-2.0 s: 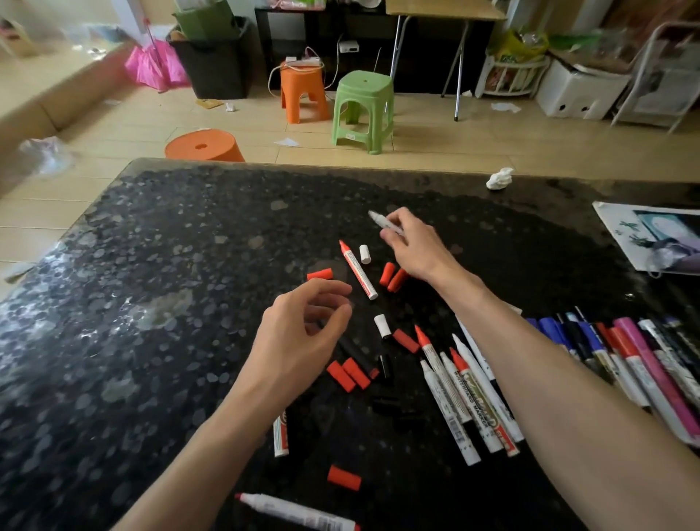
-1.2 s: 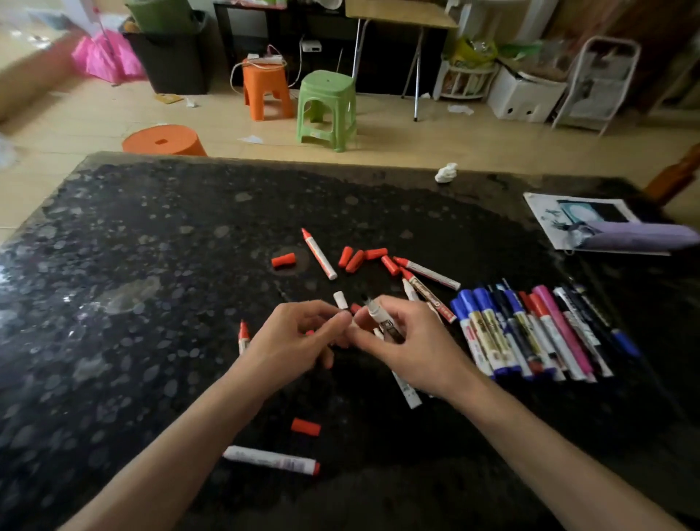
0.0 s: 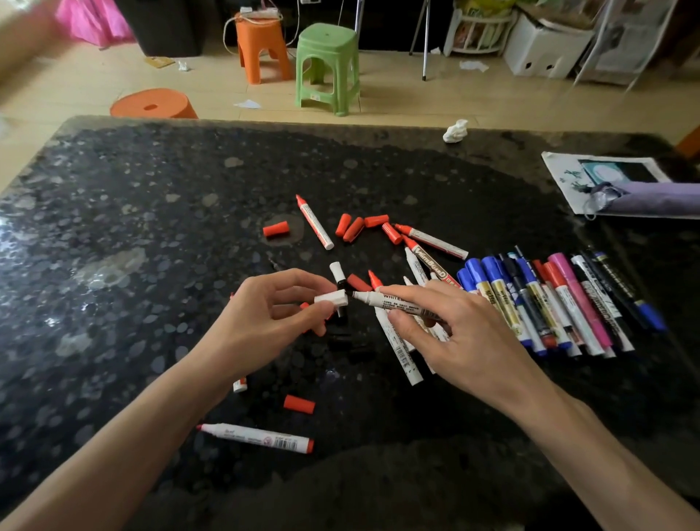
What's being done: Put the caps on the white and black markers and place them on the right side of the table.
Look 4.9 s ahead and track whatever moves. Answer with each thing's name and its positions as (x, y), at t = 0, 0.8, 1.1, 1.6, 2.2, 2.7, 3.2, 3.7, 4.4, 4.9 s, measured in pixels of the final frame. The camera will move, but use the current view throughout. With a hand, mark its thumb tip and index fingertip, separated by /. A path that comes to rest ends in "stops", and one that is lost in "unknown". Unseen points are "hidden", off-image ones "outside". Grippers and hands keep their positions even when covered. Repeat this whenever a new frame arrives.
white marker with black print: (396, 304) (433, 309) (427, 315) (415, 340) (384, 361) stops
plain white marker: (414, 295) (414, 295) (414, 295) (414, 295) (426, 317) (412, 303) (406, 300) (411, 289) (399, 298) (379, 306)
white cap: (331, 299) (293, 280) (296, 279) (320, 294) (335, 319) (322, 300) (324, 300) (320, 286) (336, 300) (328, 299)
left hand: (331, 307)/(336, 298) (299, 282)/(299, 273) (301, 280)/(304, 271) (331, 301)/(329, 304) (346, 330)/(339, 318) (332, 307)/(329, 298) (333, 310)/(333, 297) (332, 297)/(326, 290) (340, 309)/(344, 297) (332, 306)/(344, 291)
right hand: (394, 312)/(383, 282) (421, 304)/(436, 323) (412, 301)/(421, 322) (395, 328)/(413, 331) (429, 333)/(439, 323) (431, 312)/(423, 304) (427, 308)/(420, 295) (432, 298)/(427, 287) (422, 303)/(413, 288) (410, 313)/(397, 291)

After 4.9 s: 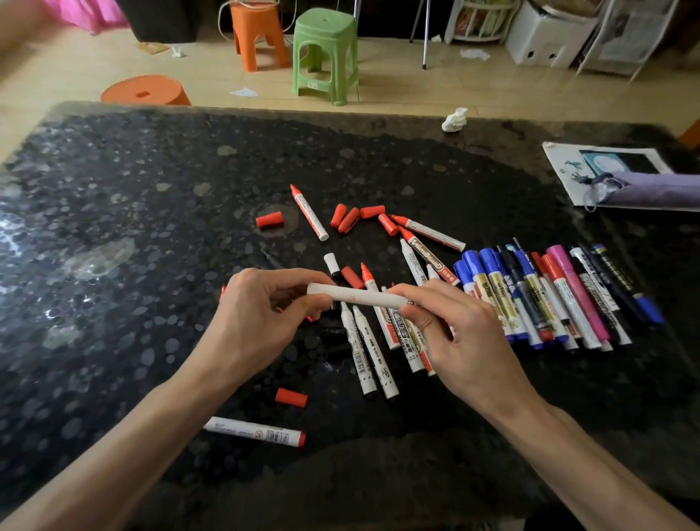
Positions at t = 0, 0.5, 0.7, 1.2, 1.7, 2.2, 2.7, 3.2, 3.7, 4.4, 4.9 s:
plain white marker: (372, 298) (439, 272) (529, 267) (600, 303) stops
white cap: (322, 291) (409, 242) (505, 237) (577, 266) (578, 257) stops
white cap: (331, 263) (331, 263) (331, 263) (331, 263) (331, 263) (331, 263) (347, 262) (366, 262) (440, 271) (325, 287) (296, 263)
left hand: (325, 298)/(337, 282) (396, 275)/(397, 236) (449, 282)/(456, 262) (453, 278)/(463, 264) (327, 238)/(343, 224) (238, 268)/(251, 254) (210, 267)/(228, 253) (288, 282)/(310, 259) (278, 289)/(298, 270) (334, 288)/(339, 277) (305, 263)/(309, 253)
right hand: (405, 305)/(391, 283) (452, 299)/(454, 292) (537, 291)/(544, 286) (604, 298)/(613, 298) (480, 270)/(481, 257) (338, 286)/(332, 261) (335, 268)/(318, 265) (367, 269)/(365, 254) (434, 273)/(441, 260) (375, 311)/(378, 306) (356, 350)/(380, 353)

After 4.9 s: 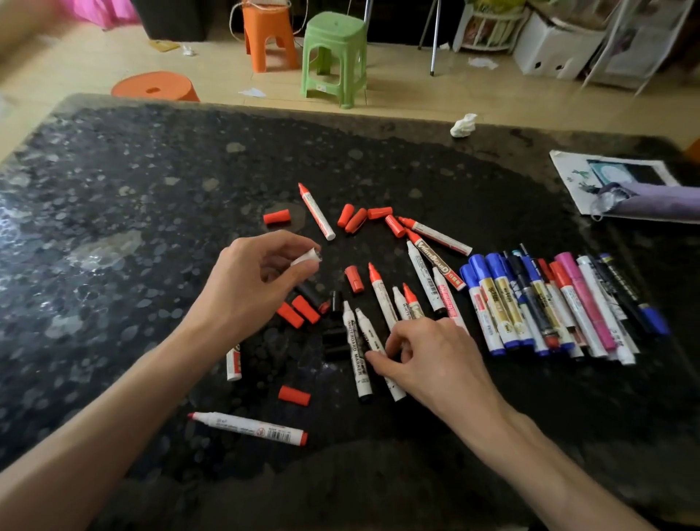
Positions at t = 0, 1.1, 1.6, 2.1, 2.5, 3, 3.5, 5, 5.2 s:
white cap: (305, 259) (324, 273) (282, 297) (285, 311) (288, 323) (291, 338) stops
white whiteboard marker with black lettering: (401, 304) (401, 304) (413, 315) (399, 294) (410, 287) (400, 286) (390, 284) (399, 303) (408, 317)
black cap: (335, 337) (335, 337) (335, 337) (333, 319) (331, 304) (329, 284) (332, 275) (342, 298) (354, 297)
left hand: (314, 261)/(318, 250) (330, 273)/(336, 267) (294, 294)/(290, 286) (336, 327)/(337, 308) (345, 341)/(352, 318) (331, 283)/(336, 277) (323, 279)/(325, 272) (337, 300)/(353, 293) (349, 302)/(363, 284)
right hand: (362, 350)/(385, 354) (423, 338)/(443, 334) (398, 342)/(416, 337) (401, 327)/(415, 323) (410, 322)/(419, 316) (411, 314)/(407, 303) (410, 305)/(403, 298) (416, 314)/(404, 307) (404, 331)/(400, 320)

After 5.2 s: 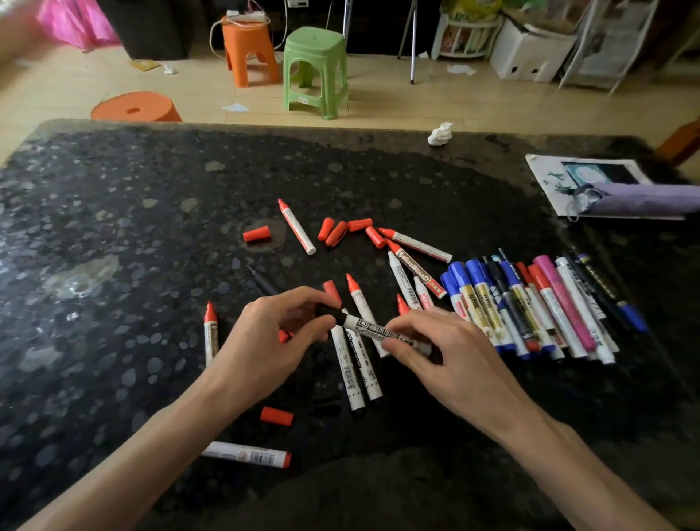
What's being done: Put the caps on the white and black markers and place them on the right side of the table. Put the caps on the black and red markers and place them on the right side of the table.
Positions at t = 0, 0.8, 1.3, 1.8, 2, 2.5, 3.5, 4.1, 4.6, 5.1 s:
white whiteboard marker with black lettering: (383, 334) (532, 291) (538, 300) stops
black cap: (331, 314) (510, 259) stops
black marker with red end: (262, 281) (262, 281) (262, 281) (262, 281) (249, 296) (283, 270) (307, 294) (332, 314) (411, 296) (470, 298)
long dark red cap: (336, 233) (336, 233) (336, 233) (334, 239) (334, 243) (368, 261) (381, 287) (390, 305) (432, 311) (442, 317)
black marker with red end: (513, 309) (513, 309) (513, 309) (513, 309) (513, 309) (513, 309) (513, 309) (513, 309) (513, 309) (479, 308)
left hand: (328, 319)/(341, 301) (311, 291)/(330, 282) (264, 306)/(296, 282) (271, 297)/(285, 281) (280, 295)/(270, 289) (288, 283)/(297, 265) (306, 300)/(326, 281) (320, 319)/(342, 311) (405, 318)/(407, 313) (441, 302)/(439, 323)
right hand: (384, 345)/(380, 334) (524, 291)/(537, 277) (347, 260)/(355, 242) (322, 237)/(331, 231) (324, 239)/(332, 232) (385, 265)/(373, 251) (373, 291)/(365, 274) (373, 314)/(368, 297) (427, 316)/(424, 304) (457, 336)/(457, 329)

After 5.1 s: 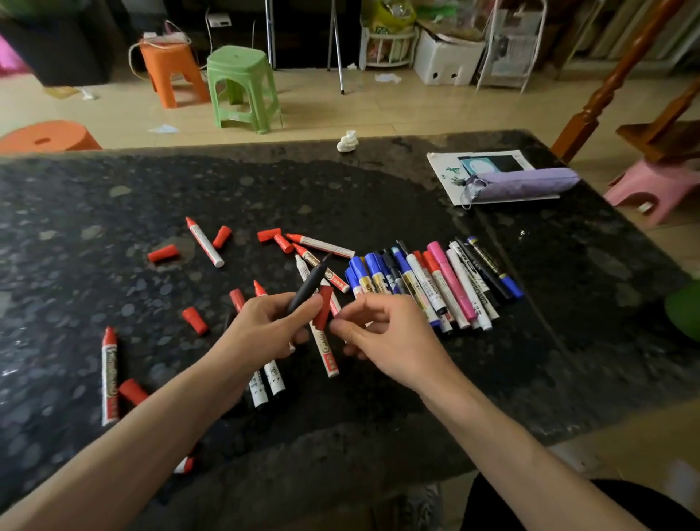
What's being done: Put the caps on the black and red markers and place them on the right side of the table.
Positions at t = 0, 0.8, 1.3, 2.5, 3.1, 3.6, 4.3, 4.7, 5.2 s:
black marker with red end: (308, 286) (237, 281) (178, 310) (153, 321) (160, 319) (160, 316) (205, 277) (286, 284) (273, 279)
long dark red cap: (323, 308) (245, 280) (173, 320) (148, 339) (152, 340) (147, 338) (272, 293) (404, 252) (422, 257)
black marker with red end: (368, 297) (300, 303) (214, 346) (209, 322) (221, 326) (219, 327) (309, 307) (419, 274) hidden
left hand: (320, 294)/(325, 313) (254, 284)/(271, 285) (194, 328)/(210, 334) (172, 343)/(177, 338) (181, 342)/(187, 334) (186, 340)/(193, 328) (210, 286)/(229, 293) (277, 307)/(295, 303) (267, 298)/(285, 297)
right hand: (335, 322)/(335, 316) (332, 320)/(317, 288) (216, 355)/(211, 351) (219, 326)/(200, 298) (239, 333)/(210, 303) (223, 339)/(213, 315) (297, 306)/(300, 290) (415, 268)/(419, 259) (427, 265)/(430, 259)

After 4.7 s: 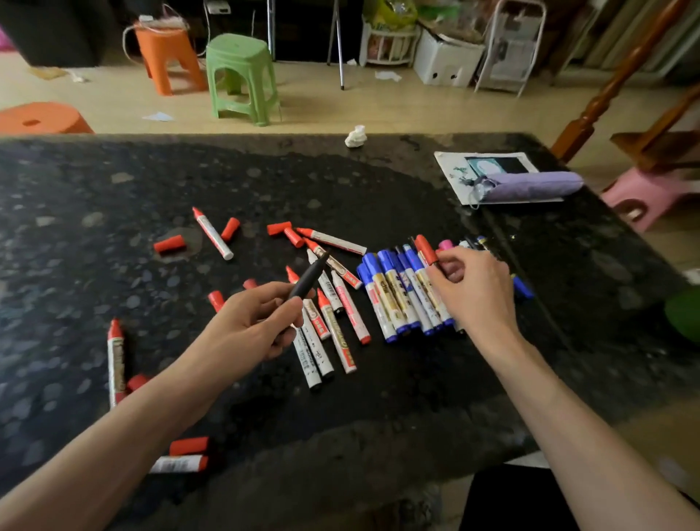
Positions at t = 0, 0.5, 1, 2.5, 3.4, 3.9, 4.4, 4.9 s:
black marker with red end: (307, 278) (294, 272) (218, 291) (164, 302) (141, 379) stops
long dark red cap: (425, 250) (442, 255) (430, 259) stops
black marker with red end: (441, 272) hidden hidden (439, 296) stops
white marker with small black print: (327, 285) (327, 285) (327, 285) (320, 273) (300, 299) (296, 289) (289, 297) (282, 304)
black cap: (242, 405) (242, 405) (242, 405) (242, 405) (229, 333) (222, 295) (224, 297) (223, 310)
left hand: (298, 301)/(315, 298) (287, 292)/(304, 291) (231, 310)/(242, 301) (195, 308)/(188, 330) (264, 419)/(256, 396) (206, 300)/(220, 295) (205, 304)/(220, 298) (218, 316)/(225, 305)
right hand: (432, 266)/(436, 257) (442, 263)/(445, 258) (374, 272)/(370, 259) (316, 283)/(328, 281) (303, 312)/(311, 308) (307, 295)/(300, 291) (304, 299)/(295, 295) (294, 304)/(284, 304)

